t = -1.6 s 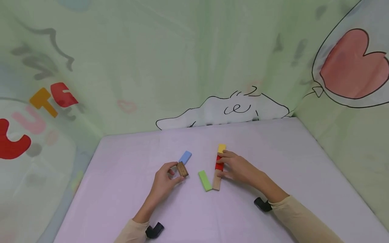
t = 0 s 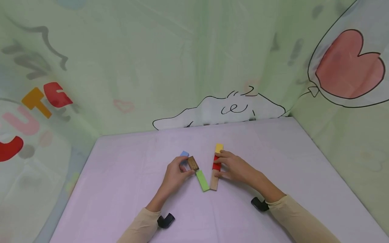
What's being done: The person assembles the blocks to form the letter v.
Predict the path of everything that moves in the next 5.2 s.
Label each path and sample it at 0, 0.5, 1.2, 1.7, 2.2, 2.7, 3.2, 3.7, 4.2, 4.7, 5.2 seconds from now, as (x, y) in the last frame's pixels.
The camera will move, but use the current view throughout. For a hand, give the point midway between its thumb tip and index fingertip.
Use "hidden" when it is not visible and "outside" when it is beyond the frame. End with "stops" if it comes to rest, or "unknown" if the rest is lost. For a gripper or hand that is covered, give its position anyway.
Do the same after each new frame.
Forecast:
left hand: (200, 164) (203, 164) (203, 164) (204, 165) (204, 165) (204, 165) (204, 164) (196, 159) (190, 158) stops

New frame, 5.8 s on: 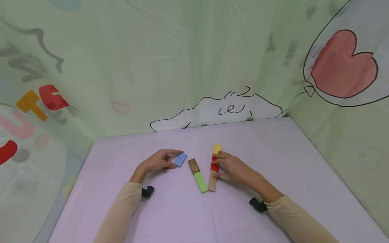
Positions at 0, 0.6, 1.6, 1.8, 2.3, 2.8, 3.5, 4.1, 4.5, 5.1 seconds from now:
blue block: (181, 159) (179, 155) (182, 152) (184, 153) (185, 154) (188, 153) stops
left hand: (189, 160) (186, 155) (190, 153) (191, 154) (193, 154) stops

